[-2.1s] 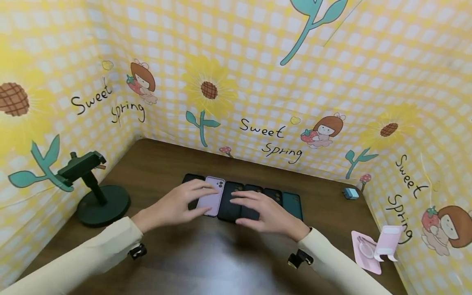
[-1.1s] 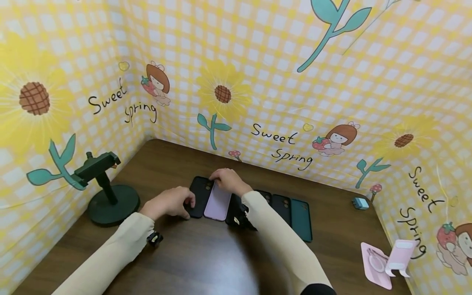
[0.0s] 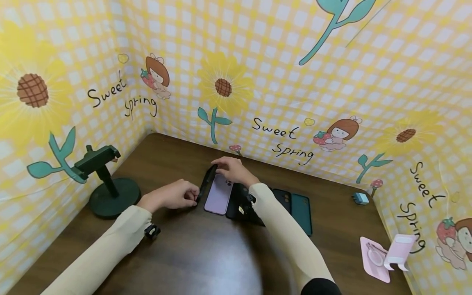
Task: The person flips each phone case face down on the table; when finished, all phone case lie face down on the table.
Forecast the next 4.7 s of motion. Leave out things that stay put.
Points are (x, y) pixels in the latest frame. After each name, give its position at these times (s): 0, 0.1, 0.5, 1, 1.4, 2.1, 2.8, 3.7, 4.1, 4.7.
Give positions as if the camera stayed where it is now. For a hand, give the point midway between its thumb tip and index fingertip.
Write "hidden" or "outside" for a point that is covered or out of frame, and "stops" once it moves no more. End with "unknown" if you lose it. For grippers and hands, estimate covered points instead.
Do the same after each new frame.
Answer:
left hand: (188, 202) (188, 202) (191, 203) (195, 191) (190, 189) (184, 190) (189, 192) (206, 212) stops
right hand: (207, 167) (207, 166) (206, 166) (204, 166) (203, 172) (202, 174) (215, 172) (221, 176) (223, 172) (219, 171)

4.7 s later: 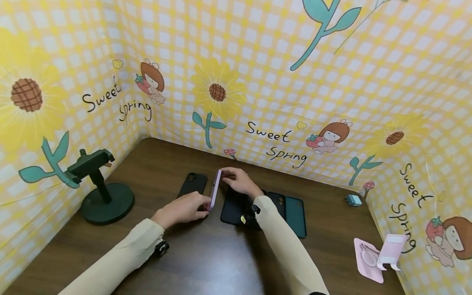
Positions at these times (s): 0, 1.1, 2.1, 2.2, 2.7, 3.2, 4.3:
left hand: (201, 212) (201, 199) (200, 205) (201, 205) (221, 219) stops
right hand: (214, 174) (210, 178) (209, 182) (212, 181) (237, 185) (236, 185) (235, 180)

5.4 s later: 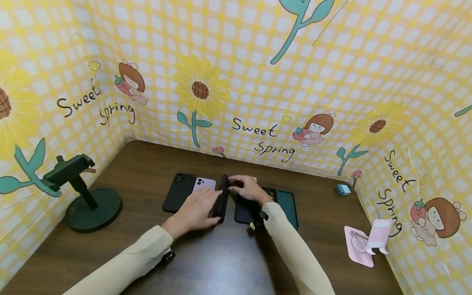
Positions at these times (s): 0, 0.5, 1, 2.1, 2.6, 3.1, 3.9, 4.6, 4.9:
black phone case: (244, 207) (244, 207) (244, 207) (244, 207) (248, 203) (247, 200) stops
left hand: (214, 203) (211, 204) (211, 208) (234, 218) (235, 220) (234, 219) (233, 220) (242, 211) (241, 211)
right hand: (221, 183) (222, 184) (222, 185) (247, 186) (245, 185) (243, 180) stops

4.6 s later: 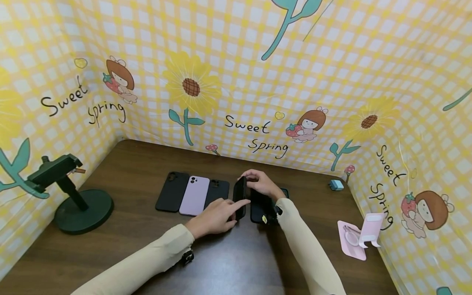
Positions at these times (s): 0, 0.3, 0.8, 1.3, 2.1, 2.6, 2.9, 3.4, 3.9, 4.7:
left hand: (236, 209) (235, 209) (230, 206) (228, 203) (227, 211) (232, 210) (247, 217) (245, 221) (248, 219) (255, 222)
right hand: (235, 179) (235, 179) (234, 179) (233, 181) (231, 185) (247, 183) (259, 185) (258, 187) (259, 181) (258, 179)

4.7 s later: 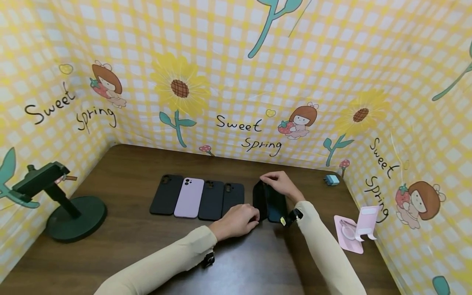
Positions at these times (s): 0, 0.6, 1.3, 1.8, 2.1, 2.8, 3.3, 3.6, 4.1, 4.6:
left hand: (250, 222) (255, 210) (248, 208) (247, 207) (248, 209) (247, 213) (246, 214) (250, 215) (265, 219) (265, 221)
right hand: (253, 177) (249, 177) (248, 184) (248, 185) (249, 186) (250, 188) (250, 188) (267, 182) (274, 186) (272, 187)

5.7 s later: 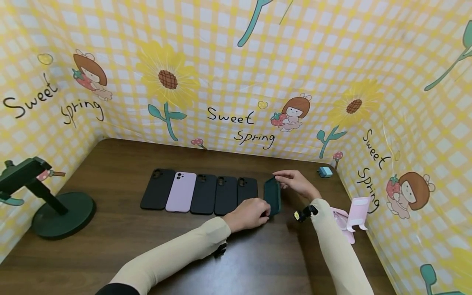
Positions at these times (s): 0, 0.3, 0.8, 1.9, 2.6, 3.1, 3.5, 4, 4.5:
dark teal phone case: (272, 197) (271, 197) (269, 196) (277, 209) (277, 210) (277, 209) (275, 206) (270, 199) (268, 199)
left hand: (259, 217) (264, 209) (266, 204) (268, 222) (268, 224) (270, 225) (266, 221) (257, 212) (255, 213)
right hand: (267, 175) (264, 174) (260, 173) (261, 188) (264, 189) (264, 189) (267, 188) (266, 183) (264, 182)

